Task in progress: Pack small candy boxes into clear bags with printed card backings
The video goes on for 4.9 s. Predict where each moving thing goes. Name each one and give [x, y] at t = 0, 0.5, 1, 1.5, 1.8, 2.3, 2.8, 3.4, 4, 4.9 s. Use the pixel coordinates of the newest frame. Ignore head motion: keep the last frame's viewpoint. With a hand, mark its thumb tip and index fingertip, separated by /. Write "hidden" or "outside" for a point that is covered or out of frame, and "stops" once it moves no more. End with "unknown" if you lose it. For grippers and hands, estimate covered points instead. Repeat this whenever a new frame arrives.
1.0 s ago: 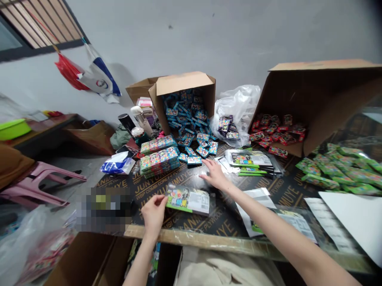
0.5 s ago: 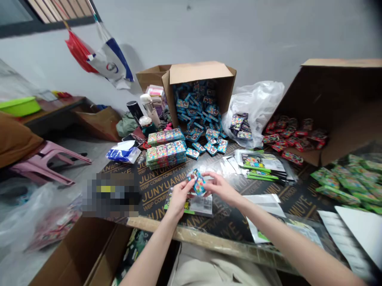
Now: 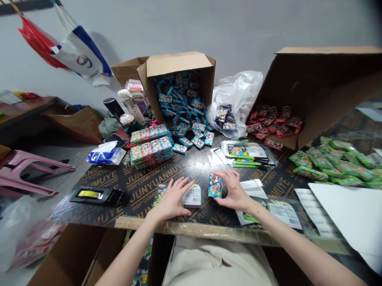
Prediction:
clear bag with printed card: [179, 195] [184, 193] [188, 185] [189, 178] [191, 178] [189, 178] [187, 177] [187, 177] [191, 179] [187, 188]
purple candy box: hidden hidden hidden hidden hidden [223, 120] [208, 157] [215, 176] [212, 205] [219, 186]
purple candy box: hidden hidden hidden hidden hidden hidden [201, 156] [205, 164] stops
left hand: [194, 211]/[197, 183] [194, 204]/[196, 175] [196, 197]/[194, 168] [198, 188]/[196, 163] [199, 188]/[198, 166] [198, 188]/[199, 165] [200, 160]/[200, 160] [210, 168]/[211, 176] [201, 193]/[203, 172] [196, 203]/[199, 174]
right hand: [216, 198]/[212, 176] [215, 206]/[210, 179] [214, 199]/[216, 165] [216, 134]/[223, 122] [215, 110]/[220, 105] [218, 121]/[221, 118] [205, 161]/[203, 153] [222, 188]/[218, 158] [219, 214]/[208, 191] [219, 199]/[217, 173]

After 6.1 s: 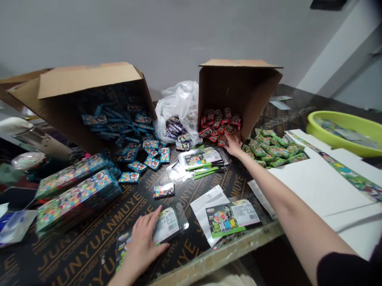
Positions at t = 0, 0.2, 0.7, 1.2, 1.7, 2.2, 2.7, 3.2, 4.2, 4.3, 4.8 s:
clear bag with printed card: [150, 235] [152, 232] [139, 250] [148, 242] [156, 239] [146, 258] outside outside [148, 246] [158, 253] [165, 282]
red candy box: [224, 142] [225, 139] [178, 225] [187, 213] hidden hidden hidden hidden hidden hidden hidden
green candy box: hidden hidden hidden hidden hidden [238, 167] [176, 225] [176, 240] [155, 204] [162, 209] [169, 222]
left hand: [163, 240]/[161, 207] [164, 237]/[159, 207] [181, 222]/[183, 230] [163, 253]/[157, 211] [168, 244]/[156, 207] [178, 238]/[172, 212] [169, 234]/[168, 233] [184, 248]/[185, 239] [159, 239]/[146, 215] [159, 235]/[160, 225] [156, 229]/[163, 222]
right hand: [224, 146]/[224, 136] [228, 140]/[227, 137] [182, 225]/[182, 195] [191, 228]/[184, 203] [188, 244]/[184, 206] [239, 173]/[237, 166] [192, 247]/[192, 201] [183, 262]/[177, 223] [175, 216]/[186, 182] [176, 206]/[182, 183] [182, 215]/[182, 194]

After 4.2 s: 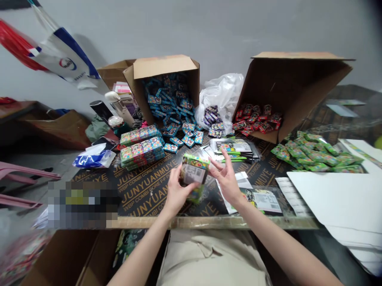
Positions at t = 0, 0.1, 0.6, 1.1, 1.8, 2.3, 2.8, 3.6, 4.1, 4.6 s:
clear bag with printed card: [193, 180] [203, 181] [209, 193] [214, 195] [215, 194] [213, 193] [215, 194] [215, 195] stops
green candy box: [196, 161] [201, 164] [207, 172] hidden hidden hidden hidden hidden hidden hidden
left hand: [197, 184]/[188, 167] [198, 179]/[197, 176] [198, 173]/[202, 172] [209, 177]/[206, 174] [210, 179]/[210, 180] [209, 180]/[217, 178] [203, 180]/[217, 175] [201, 181]/[218, 175] [208, 180]/[211, 181] [214, 182]/[212, 184]
right hand: [212, 169]/[221, 151] [214, 162]/[218, 152] [218, 169]/[217, 158] [219, 174]/[217, 171] [220, 174]/[217, 175] [236, 172]/[233, 168] [234, 176]/[233, 178] [236, 176]/[234, 178] [233, 158]/[235, 159] [214, 178]/[211, 167]

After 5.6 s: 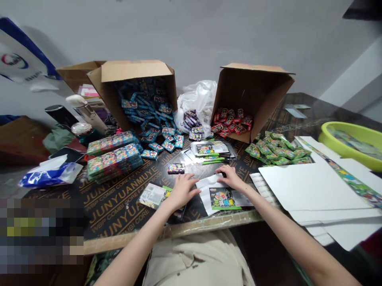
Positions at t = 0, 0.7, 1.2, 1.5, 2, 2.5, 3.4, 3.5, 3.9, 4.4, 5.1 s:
clear bag with printed card: [161, 199] [161, 199] [168, 201] [163, 205] [171, 209] [164, 218] [162, 204] [124, 159] [102, 157] stops
clear bag with printed card: hidden hidden hidden hidden hidden hidden [209, 151] [209, 151] [209, 151] [209, 151] [158, 198]
left hand: [200, 191]/[200, 180] [217, 175]/[216, 178] [181, 203]/[179, 193] [175, 206]/[181, 188] [170, 189]/[166, 185] [168, 191]/[162, 191] [161, 192]/[161, 184] [127, 170]/[127, 157] [128, 161]/[126, 150] [167, 185]/[166, 174] unknown

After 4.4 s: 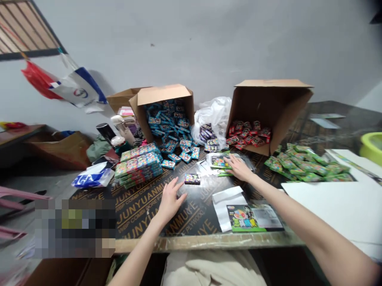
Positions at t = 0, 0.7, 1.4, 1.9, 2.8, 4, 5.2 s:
clear bag with printed card: [226, 162] [186, 195] [189, 235] [181, 235] [191, 220] [197, 198] [200, 211]
right hand: [229, 169]/[226, 164] [202, 203]/[193, 193] [207, 227]/[201, 202] [201, 207]/[205, 183] [197, 203]/[196, 201] [203, 203]/[202, 191] [208, 197]/[205, 192]

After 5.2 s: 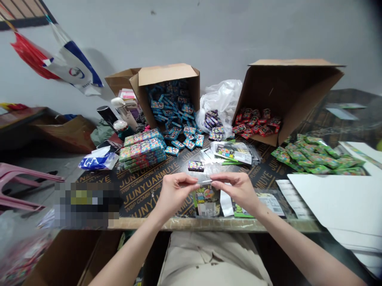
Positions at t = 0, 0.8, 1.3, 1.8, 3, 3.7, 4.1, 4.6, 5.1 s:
purple candy box: [196, 166] [196, 166] [196, 166] [196, 166] [196, 166] [196, 166] [196, 166] [194, 186] [204, 182]
clear bag with printed card: [207, 199] [191, 193] [168, 187] [163, 186] [161, 187] [173, 190] [172, 187] [164, 193] [171, 191]
blue candy box: [172, 150] [172, 150] [172, 150] [172, 150] [189, 181] [199, 187] hidden hidden hidden
left hand: [200, 185]/[200, 184] [173, 179]/[171, 179] [151, 189]/[146, 184] [188, 198]/[185, 176] [184, 177]/[190, 179] [186, 200]/[184, 171] [186, 198]/[181, 170] [191, 182]/[191, 186] [187, 202]/[186, 176]

